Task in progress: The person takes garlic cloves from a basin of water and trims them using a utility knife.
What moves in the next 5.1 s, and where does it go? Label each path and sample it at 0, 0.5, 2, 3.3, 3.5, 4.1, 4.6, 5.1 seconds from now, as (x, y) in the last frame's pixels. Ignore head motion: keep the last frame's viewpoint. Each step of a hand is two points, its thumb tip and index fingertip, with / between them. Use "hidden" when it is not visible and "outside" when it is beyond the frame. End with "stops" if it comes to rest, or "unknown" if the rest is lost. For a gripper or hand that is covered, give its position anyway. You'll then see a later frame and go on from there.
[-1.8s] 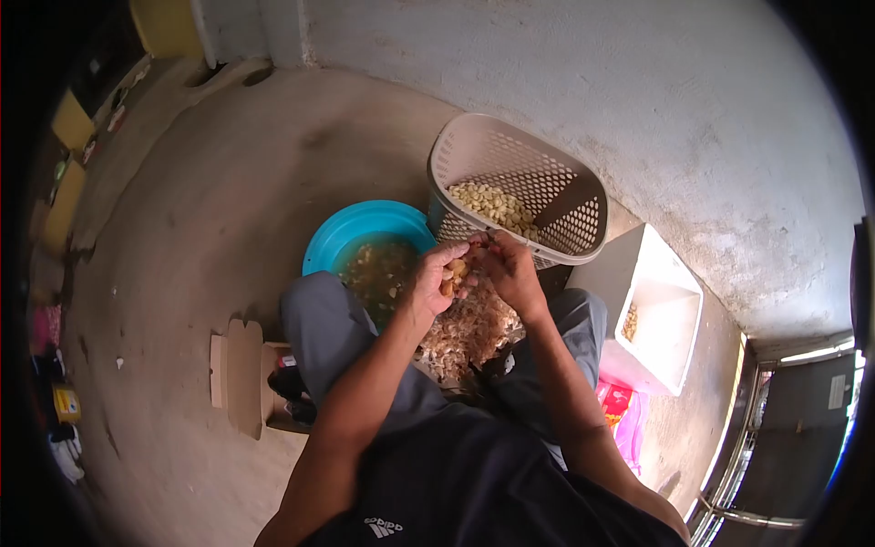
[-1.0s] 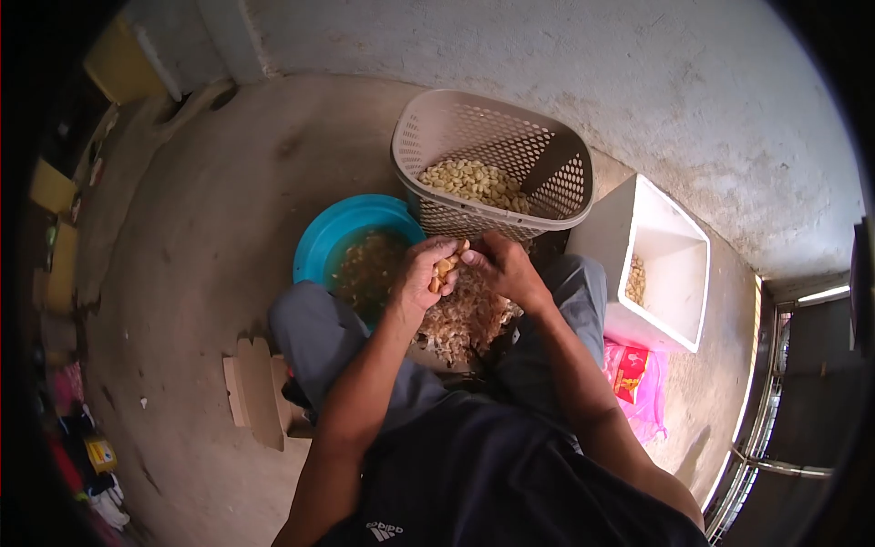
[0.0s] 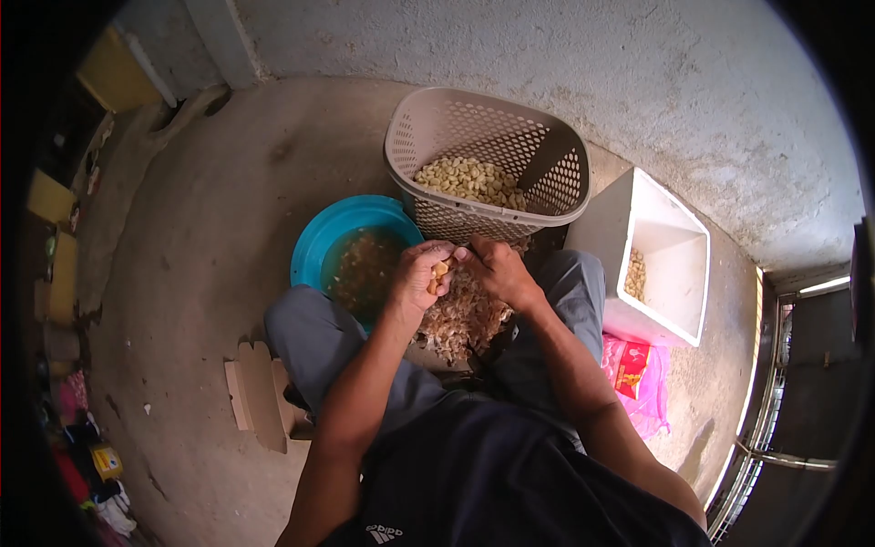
red utility knife: hidden (497, 295) (493, 300) (511, 301) (501, 301) (495, 301) (510, 286) (528, 278)
garlic clove: (451, 257) (451, 241) (458, 250) (461, 256) (463, 256) (461, 252) (494, 259) hidden
left hand: (447, 245)/(451, 247) (440, 238)/(447, 242) (452, 250)/(455, 253) (466, 258)/(466, 261) (461, 254)/(463, 259) (458, 250)/(458, 257) (479, 274)/(483, 267) (478, 270)/(481, 261)
right hand: (460, 253)/(478, 259) (462, 258)/(464, 249) (467, 243)/(472, 249) (473, 259)/(479, 261) (468, 255)/(470, 256) (463, 251)/(465, 256) (499, 241)/(491, 247) (506, 223)/(505, 211)

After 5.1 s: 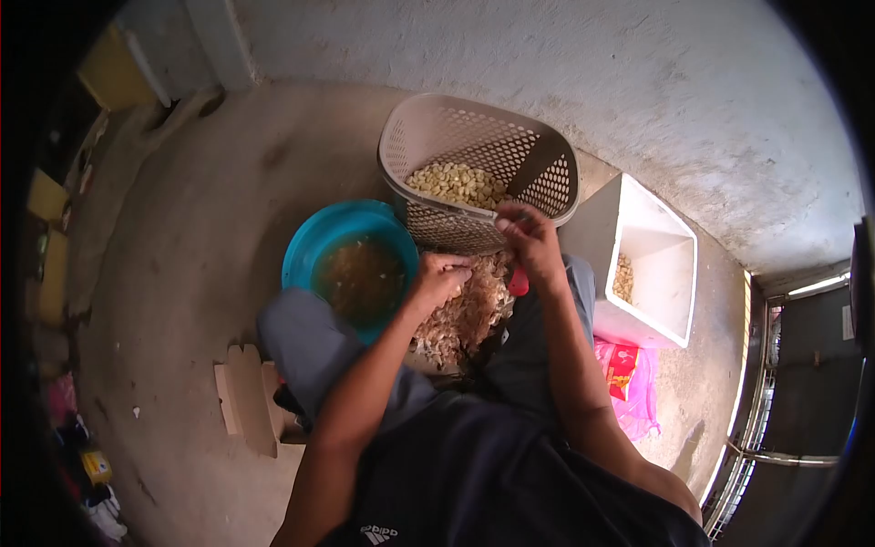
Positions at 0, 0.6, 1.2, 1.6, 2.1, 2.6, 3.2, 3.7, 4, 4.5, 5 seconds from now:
red utility knife: (520, 279) (512, 296) (484, 302) (482, 300) (489, 302) (488, 298) (507, 294) hidden hidden hidden hidden
garlic clove: hidden hidden (439, 259) (451, 243) (452, 251) (452, 240) (445, 246) (445, 245) (450, 252) stops
left hand: (469, 272)/(473, 264) (446, 245)/(452, 249) (436, 240)/(442, 249) (443, 242)/(448, 247) (448, 253)/(453, 255) (449, 241)/(456, 246) (432, 235)/(443, 244) (432, 236)/(440, 244) (442, 243)/(449, 251) stops
right hand: (498, 225)/(497, 214) (476, 260)/(475, 247) (446, 265)/(448, 261) (453, 250)/(460, 251) (457, 254)/(463, 261) (457, 249)/(459, 247) (474, 252)/(480, 243) (445, 256)/(457, 252) (462, 263)/(468, 251) (455, 255)/(472, 252) (454, 254)/(470, 254)

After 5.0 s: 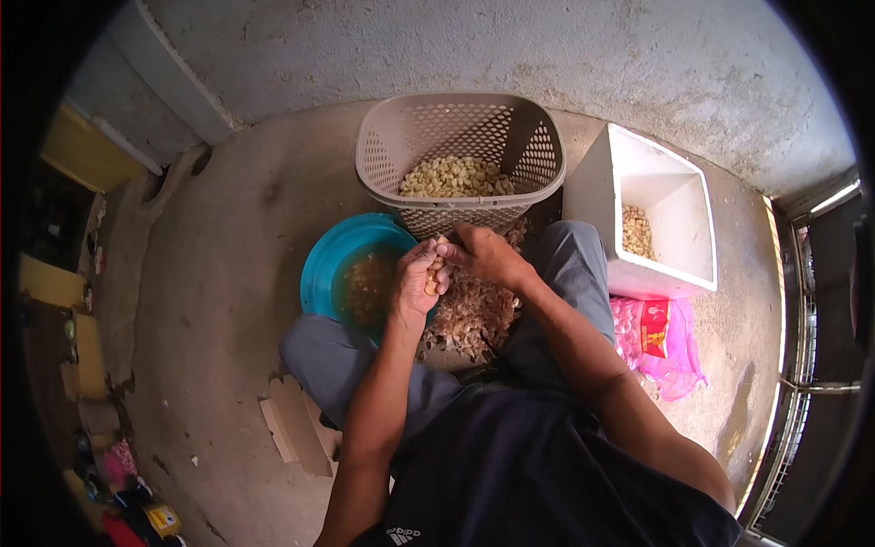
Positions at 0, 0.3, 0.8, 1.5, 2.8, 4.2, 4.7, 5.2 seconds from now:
garlic clove: (442, 242) (441, 243) (443, 244) (445, 246) (453, 241) (465, 238) stops
left hand: (430, 241)/(438, 245) (431, 242)/(439, 246) (430, 242)/(436, 248) (430, 245)/(437, 249) (440, 244)/(445, 248) (468, 269)/(466, 263) (463, 264)/(460, 249) (461, 261)/(457, 244)
right hand: (441, 249)/(461, 245) (441, 253)/(463, 249) (440, 250)/(461, 245) (439, 249)/(449, 253) (460, 243)/(466, 239) stops

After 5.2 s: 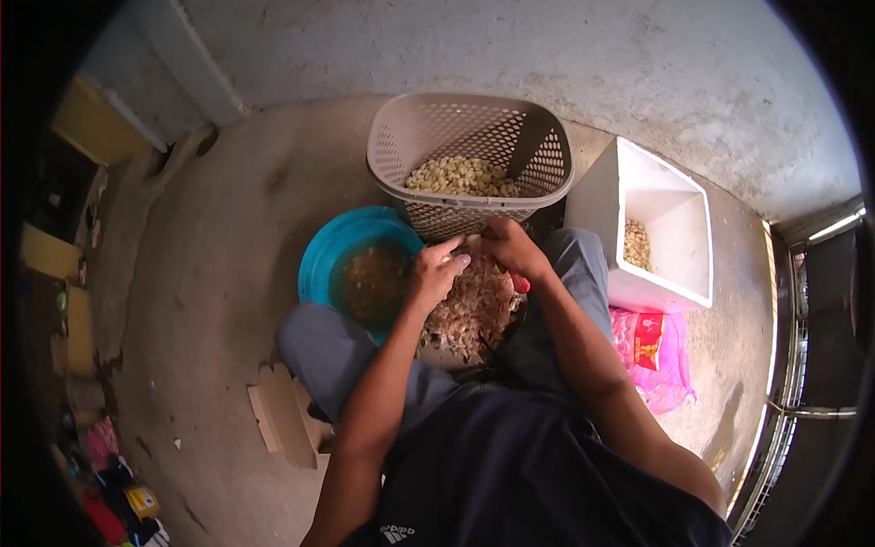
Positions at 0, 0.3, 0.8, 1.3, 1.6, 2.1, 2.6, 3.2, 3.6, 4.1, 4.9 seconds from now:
red utility knife: (518, 282) (512, 283) (499, 282) (507, 283) (514, 262) (509, 277) (505, 291) (500, 291) stops
left hand: (466, 259)/(463, 241) (468, 254)/(464, 248) (449, 240)/(454, 248) (461, 249)/(463, 259) (456, 243)/(463, 253) (434, 230)/(446, 243) (437, 233)/(447, 250) (442, 241)/(446, 249) (439, 243)/(443, 249) (442, 246)/(446, 247) (449, 253)/(450, 256)
right hand: (472, 240)/(476, 241) (469, 252)/(470, 248) (473, 253)/(461, 241) (466, 254)/(460, 249) (474, 226)/(471, 222) (454, 261)/(452, 244) (452, 248)/(451, 244) (458, 251)/(458, 241) (455, 250)/(455, 244) (454, 253)/(455, 248) (457, 253)/(462, 250)

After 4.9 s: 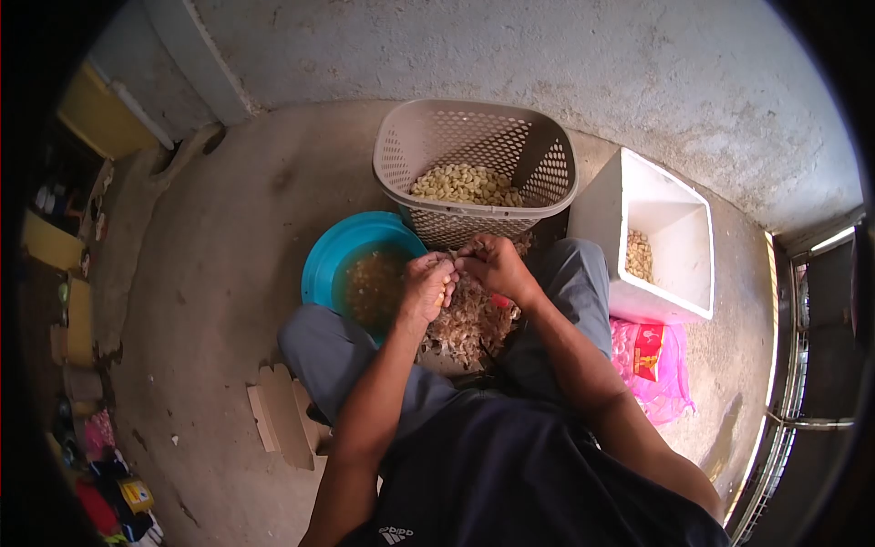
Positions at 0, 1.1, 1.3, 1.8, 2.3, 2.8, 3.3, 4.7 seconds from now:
red utility knife: (499, 299) (490, 299) (482, 302) (495, 302) (523, 285) (516, 293) (509, 300) (491, 303)
garlic clove: (455, 260) (455, 261) (454, 259) (457, 259) (494, 251) hidden hidden hidden
left hand: (452, 261)/(454, 264) (449, 259)/(452, 265) (444, 256)/(450, 259) (457, 260)/(459, 260) (470, 274)/(461, 273) (440, 237)/(462, 260) (459, 251)/(462, 261) (449, 254)/(453, 256)
right hand: (461, 262)/(465, 258) (466, 254)/(465, 256) (463, 252)/(460, 255) (463, 253)/(459, 256) (502, 238)/(490, 240) (457, 271)/(453, 262) (468, 257)/(469, 252) (464, 254)/(467, 256)

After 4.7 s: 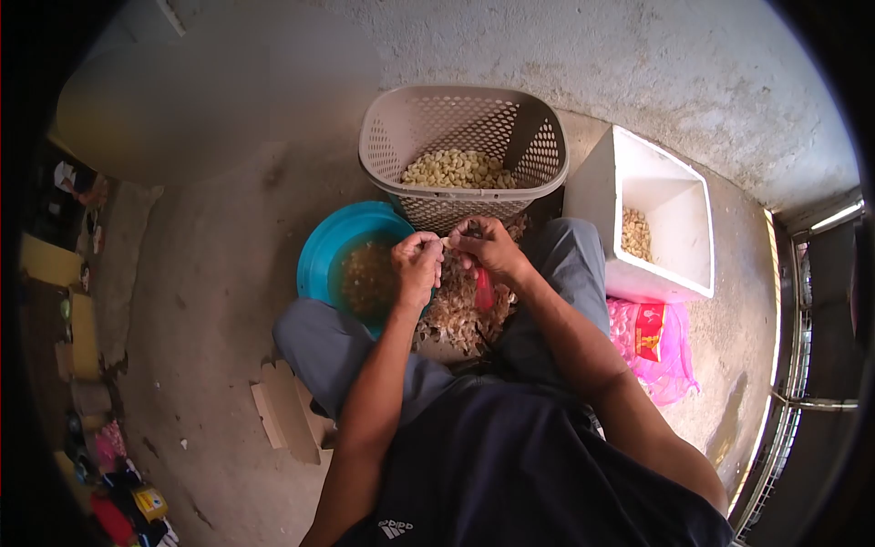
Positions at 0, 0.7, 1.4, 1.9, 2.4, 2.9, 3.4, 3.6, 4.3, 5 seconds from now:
red utility knife: (483, 287) (488, 286) (476, 284) (482, 279) (480, 292) (494, 305) (501, 309) (508, 311) (506, 305) (496, 308)
garlic clove: (446, 241) (449, 244) (438, 238) (453, 232) (455, 238) (465, 251) (463, 261) (457, 266) (454, 266) (462, 261)
left hand: (438, 240)/(441, 241) (439, 240)/(445, 241) (432, 237)/(435, 241) (432, 239)/(435, 242) (453, 247)/(450, 243) (458, 256)/(457, 253) (458, 262)/(460, 262) (454, 267)/(454, 265) stops
right hand: (453, 238)/(455, 241) (455, 239)/(457, 243) (441, 233)/(440, 238) (457, 221)/(456, 231) (462, 233)/(460, 238) (465, 249)/(465, 258) (468, 262)/(473, 258) (464, 267)/(469, 262) (463, 269)/(464, 263) (467, 259)/(468, 258)

